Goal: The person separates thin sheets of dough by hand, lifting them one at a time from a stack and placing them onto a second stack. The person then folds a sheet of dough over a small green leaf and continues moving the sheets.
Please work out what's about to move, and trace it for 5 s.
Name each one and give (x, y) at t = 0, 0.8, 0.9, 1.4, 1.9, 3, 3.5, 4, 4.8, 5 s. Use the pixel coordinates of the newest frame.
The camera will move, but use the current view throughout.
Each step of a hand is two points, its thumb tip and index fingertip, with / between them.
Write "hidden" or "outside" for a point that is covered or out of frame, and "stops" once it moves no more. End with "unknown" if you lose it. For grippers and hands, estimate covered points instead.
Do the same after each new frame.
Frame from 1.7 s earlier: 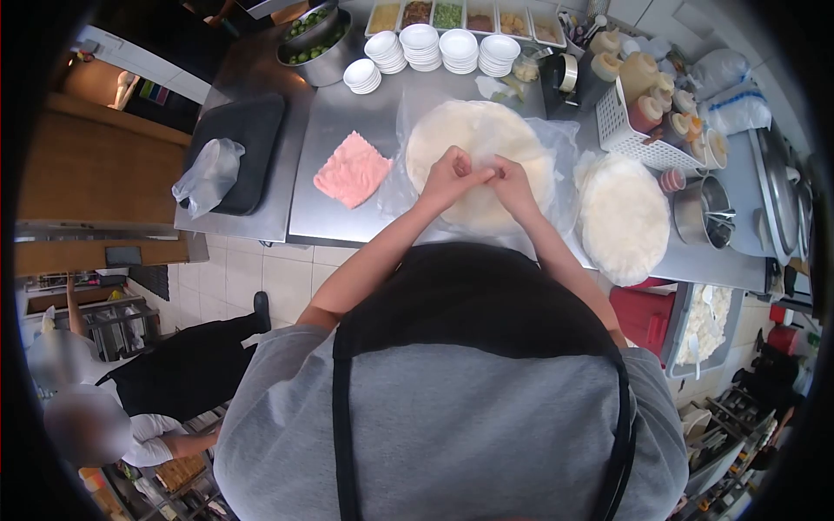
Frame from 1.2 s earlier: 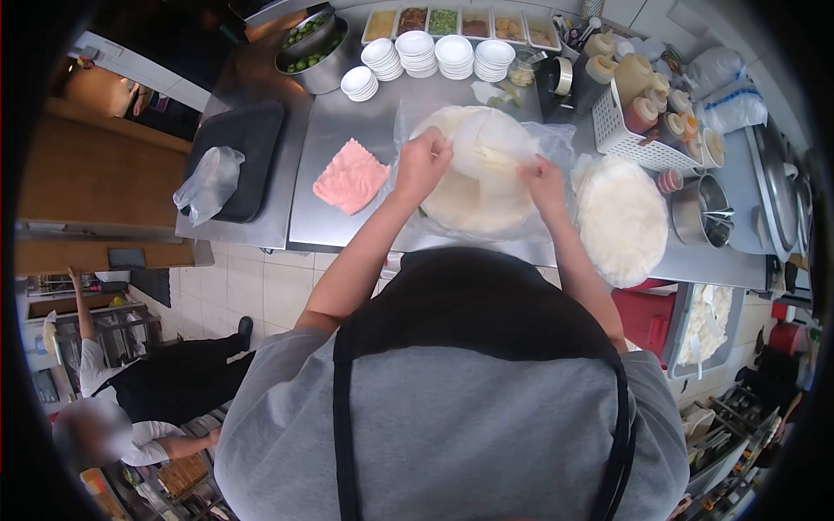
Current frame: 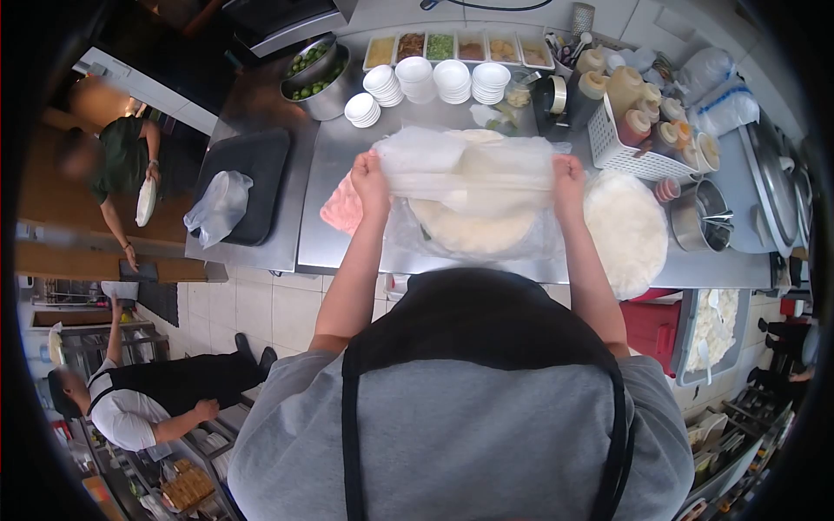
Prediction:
thin round dough sheet: (424, 167) (455, 165) (467, 164) (467, 200) hidden hidden hidden hidden hidden hidden
thin round dough sheet: (511, 176) (583, 170) (604, 169) (543, 145) (465, 198) (519, 135) (521, 120) (566, 127) (619, 233) (619, 233)
left hand: (374, 148)/(382, 157) (422, 118)/(432, 111) (418, 120)/(429, 112) (414, 192)/(411, 178) (397, 178)/(410, 180) (515, 60)/(532, 41) (518, 57)/(525, 33) (533, 59)/(537, 37) (553, 153)/(553, 140) (481, 148)/(480, 141)
right hand: (557, 155)/(553, 154) (628, 142)/(617, 137) (653, 137)/(637, 130) (575, 105)/(562, 92) (513, 220)/(522, 201) (603, 165)/(555, 150) (583, 152)/(566, 131) (624, 154)/(611, 137) (664, 227)/(657, 221) (663, 226)/(656, 219)

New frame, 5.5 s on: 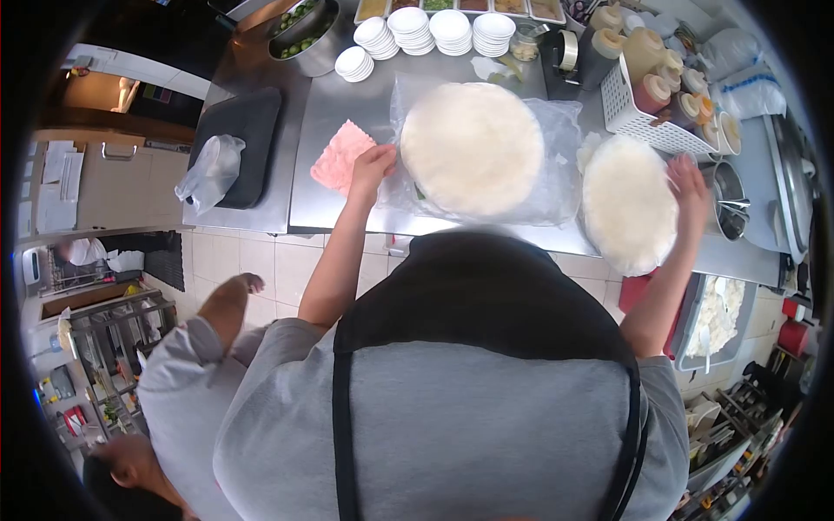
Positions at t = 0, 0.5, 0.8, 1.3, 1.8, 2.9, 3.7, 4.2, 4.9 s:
left hand: (394, 147)/(394, 143) (430, 150)/(431, 153) (445, 149)/(453, 154) (451, 160)/(452, 162) (449, 157)/(453, 161) (457, 158)/(457, 163) (447, 145)/(437, 141) (443, 123)/(439, 117) (465, 118)/(460, 110)
right hand: (681, 164)/(676, 156) (472, 177)/(468, 169) (467, 167)/(468, 155) (464, 169)/(463, 164) (467, 168)/(466, 164) (472, 161)/(474, 162) (488, 154)/(491, 148) (509, 117)/(512, 124) (473, 115)/(481, 116)

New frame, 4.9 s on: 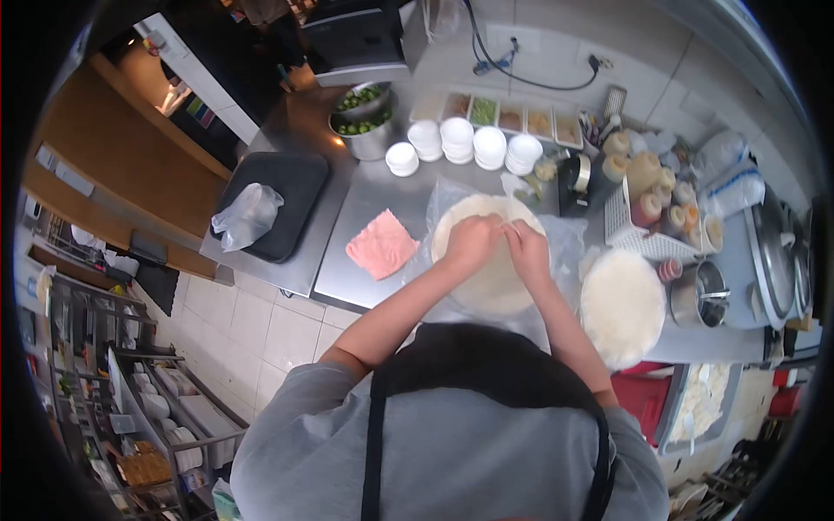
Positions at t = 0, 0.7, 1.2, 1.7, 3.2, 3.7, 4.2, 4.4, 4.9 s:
thin round dough sheet: (493, 258) (491, 259) (501, 250) (501, 261) (639, 275) (658, 261) (622, 309) stops
thin round dough sheet: hidden hidden hidden hidden (471, 230) (470, 245) (490, 250) (511, 237) (495, 258)
left hand: (499, 229)/(496, 222) (491, 229)/(494, 220) (466, 205)/(467, 201) (492, 241)/(502, 232) (419, 194)/(419, 207) (431, 198)/(432, 208) (457, 206)/(457, 214) (514, 201)/(516, 203) (438, 252)/(440, 254)
right hand: (506, 228)/(511, 229) (525, 230)/(525, 225) (547, 228)/(549, 227) (517, 245)/(516, 237) (692, 234)/(688, 242) (715, 271)/(704, 258) (657, 333)/(663, 328) (663, 315)/(674, 309) (557, 267)/(560, 256)

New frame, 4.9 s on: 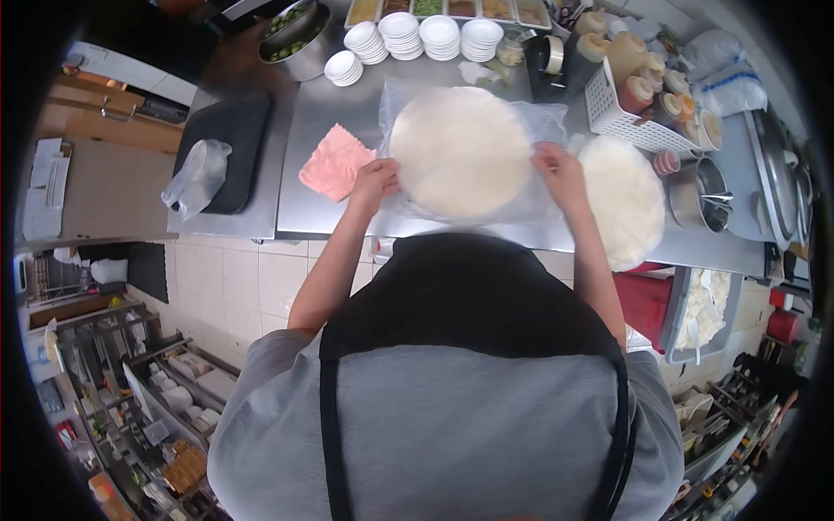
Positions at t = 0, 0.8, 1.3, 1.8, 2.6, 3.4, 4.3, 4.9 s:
left hand: (395, 158)/(399, 159) (446, 151)/(450, 146) (451, 157)/(452, 152) (449, 153)/(450, 154) (448, 158)/(448, 149) (446, 155)/(447, 148) (457, 141)/(442, 153) (451, 136)/(441, 146)
right hand: (536, 156)/(540, 144) (471, 158)/(464, 149) (470, 150)/(464, 152) (462, 158)/(461, 156) (460, 164)/(460, 158) (461, 166)/(459, 158) (465, 146)/(463, 143) (478, 131)/(479, 123)

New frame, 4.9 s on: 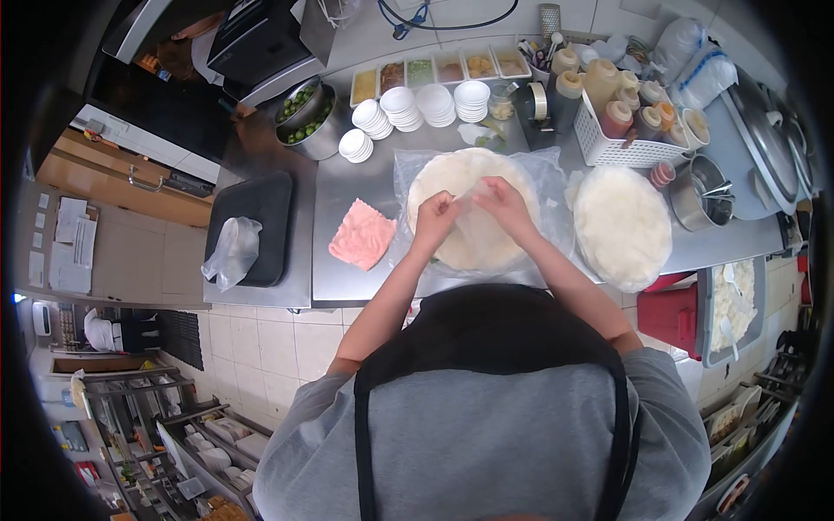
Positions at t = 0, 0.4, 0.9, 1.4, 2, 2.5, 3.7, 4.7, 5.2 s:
thin round dough sheet: (474, 215) (470, 216) (471, 210) (467, 209) (470, 199) (461, 203) (416, 181) (451, 218) (461, 207)
thin round dough sheet: hidden hidden hidden hidden hidden hidden (489, 166) (477, 206) (475, 199)
left hand: (459, 199)/(452, 210) (456, 189)/(443, 201) (452, 189)/(445, 204) (442, 177)/(440, 181) (443, 179)/(442, 180) (454, 185)/(447, 169) (354, 161)/(387, 163) (432, 190)/(431, 188) (448, 183)/(440, 184)
right hand: (481, 190)/(481, 183) (463, 187)/(465, 185) (483, 177)/(484, 179) (469, 173)/(472, 176) (481, 196)/(477, 189) (460, 173)/(458, 175) (551, 146)/(515, 158) (496, 171)/(492, 175) (489, 174)/(485, 181)

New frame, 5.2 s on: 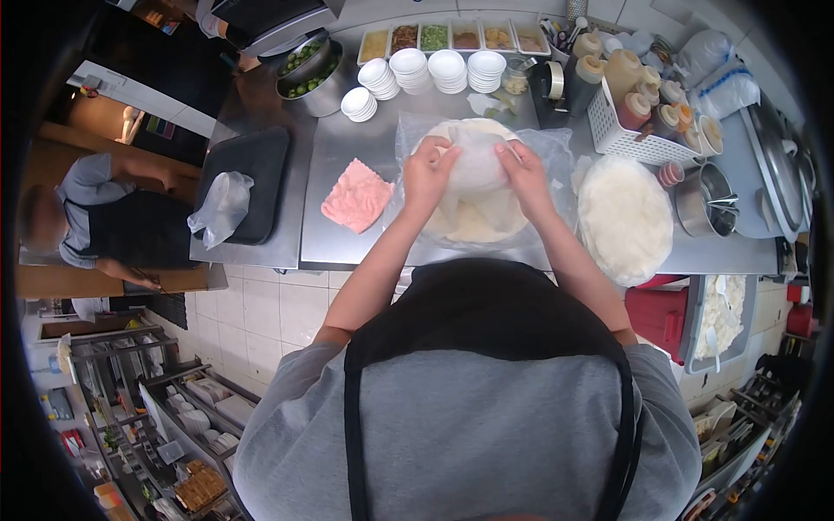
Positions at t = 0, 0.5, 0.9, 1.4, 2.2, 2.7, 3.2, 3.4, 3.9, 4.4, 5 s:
thin round dough sheet: (467, 176) (460, 172) (466, 180) (446, 154) (437, 148) (469, 181) hidden hidden hidden hidden hidden
thin round dough sheet: (482, 169) (471, 172) (476, 176) (494, 153) (602, 158) (533, 110) (469, 182) (468, 180) (468, 183) (491, 181) (593, 140)
left hand: (455, 149)/(446, 150) (434, 135)/(424, 136) (459, 143)/(450, 143) (406, 126)/(410, 134) (408, 114)/(418, 106) (403, 164)/(407, 164) (403, 163)/(412, 167) (416, 167)/(408, 167) (420, 166)/(403, 159) (474, 136)/(478, 121) (541, 106)/(552, 104)
right hand: (499, 145)/(494, 151) (489, 179)/(484, 176) (479, 144)/(475, 146) (526, 126)/(525, 140) (652, 134)/(644, 128) (581, 82)/(563, 72) (514, 203)/(509, 193) (518, 199)/(518, 187) (515, 185)/(523, 179) (510, 151)/(510, 140) (654, 161)/(647, 157)

